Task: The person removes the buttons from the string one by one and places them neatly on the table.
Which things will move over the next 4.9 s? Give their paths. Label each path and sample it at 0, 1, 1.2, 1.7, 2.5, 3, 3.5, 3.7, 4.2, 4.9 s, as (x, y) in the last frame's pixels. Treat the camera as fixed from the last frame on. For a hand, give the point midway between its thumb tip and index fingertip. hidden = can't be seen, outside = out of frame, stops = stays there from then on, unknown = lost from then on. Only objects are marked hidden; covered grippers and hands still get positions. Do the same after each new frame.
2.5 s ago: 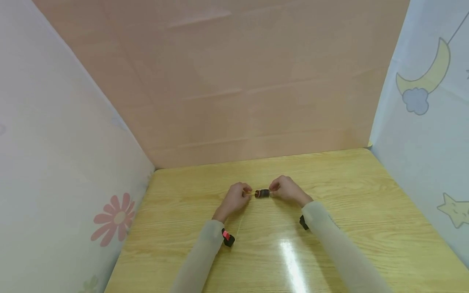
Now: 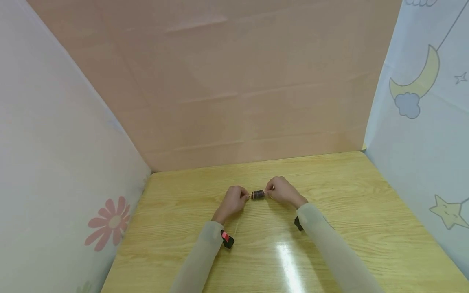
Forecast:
yellow string with stack of buttons: (259, 195) (256, 187) (256, 186) (256, 183) (255, 181) (255, 180) (254, 181) (255, 181) (255, 182) (260, 182)
dark red button: (253, 195) (249, 187) (250, 186) (249, 183) (249, 181) (247, 181) (247, 182) (247, 181) (248, 182) (253, 183)
left hand: (253, 199) (249, 189) (249, 188) (249, 185) (251, 183) (251, 183) (251, 184) (251, 184) (252, 183) (256, 186)
right hand: (270, 196) (268, 189) (268, 188) (268, 186) (267, 182) (266, 182) (265, 181) (265, 182) (262, 180) (257, 186)

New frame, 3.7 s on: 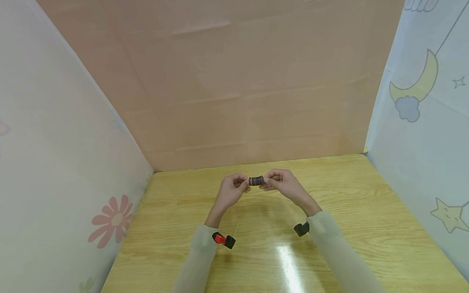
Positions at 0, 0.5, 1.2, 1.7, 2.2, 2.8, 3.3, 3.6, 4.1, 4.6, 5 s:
yellow string with stack of buttons: (257, 181) (258, 182) (263, 182) (263, 182) (263, 183) (263, 185) (263, 185) (263, 185) (264, 185) stops
right hand: (267, 182) (265, 180) (259, 187) (260, 187) (260, 187) (260, 189) (259, 189) (260, 189) (261, 189) stops

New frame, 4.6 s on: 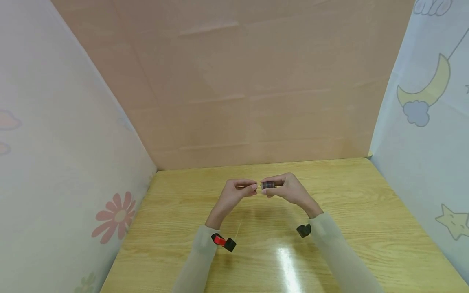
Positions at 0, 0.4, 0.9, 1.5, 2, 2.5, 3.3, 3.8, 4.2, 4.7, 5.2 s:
yellow string with stack of buttons: (268, 185) (271, 184) (272, 184) (274, 184) (278, 185) (283, 186) stops
dark red button: (255, 188) (256, 188) (254, 188) (251, 188) (249, 189) (250, 188) (245, 192) (242, 196) stops
pale beige button: (262, 186) (264, 185) (266, 185) (267, 185) (271, 186) (276, 186) stops
left hand: (261, 187) (260, 186) (259, 187) (257, 187) (255, 189) (255, 190) (251, 195) (247, 199) stops
right hand: (266, 189) (268, 188) (269, 188) (271, 188) (275, 189) (281, 190) stops

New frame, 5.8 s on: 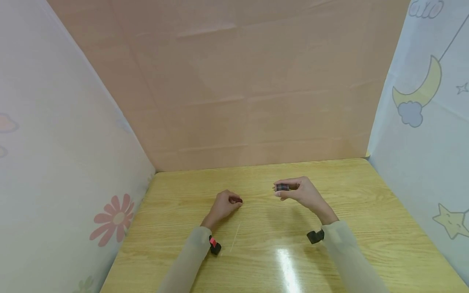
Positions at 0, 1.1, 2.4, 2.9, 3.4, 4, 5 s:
left hand: (244, 204) (244, 199) (266, 197) (271, 195) stops

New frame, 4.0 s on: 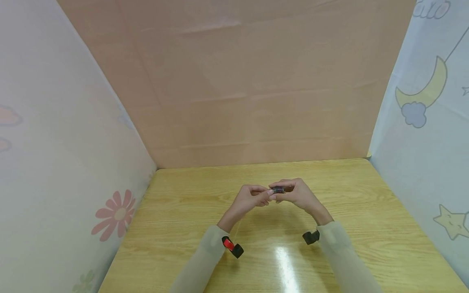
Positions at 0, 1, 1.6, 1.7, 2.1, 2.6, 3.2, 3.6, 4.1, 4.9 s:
pale beige button: (272, 190) (270, 190) (266, 192) (265, 192) (263, 193) (259, 193) (258, 195) (256, 195) (252, 194) (246, 194)
left hand: (276, 194) (274, 193) (271, 194) (270, 194) (267, 195) (264, 196) (263, 197) (261, 197) (258, 196) (250, 196)

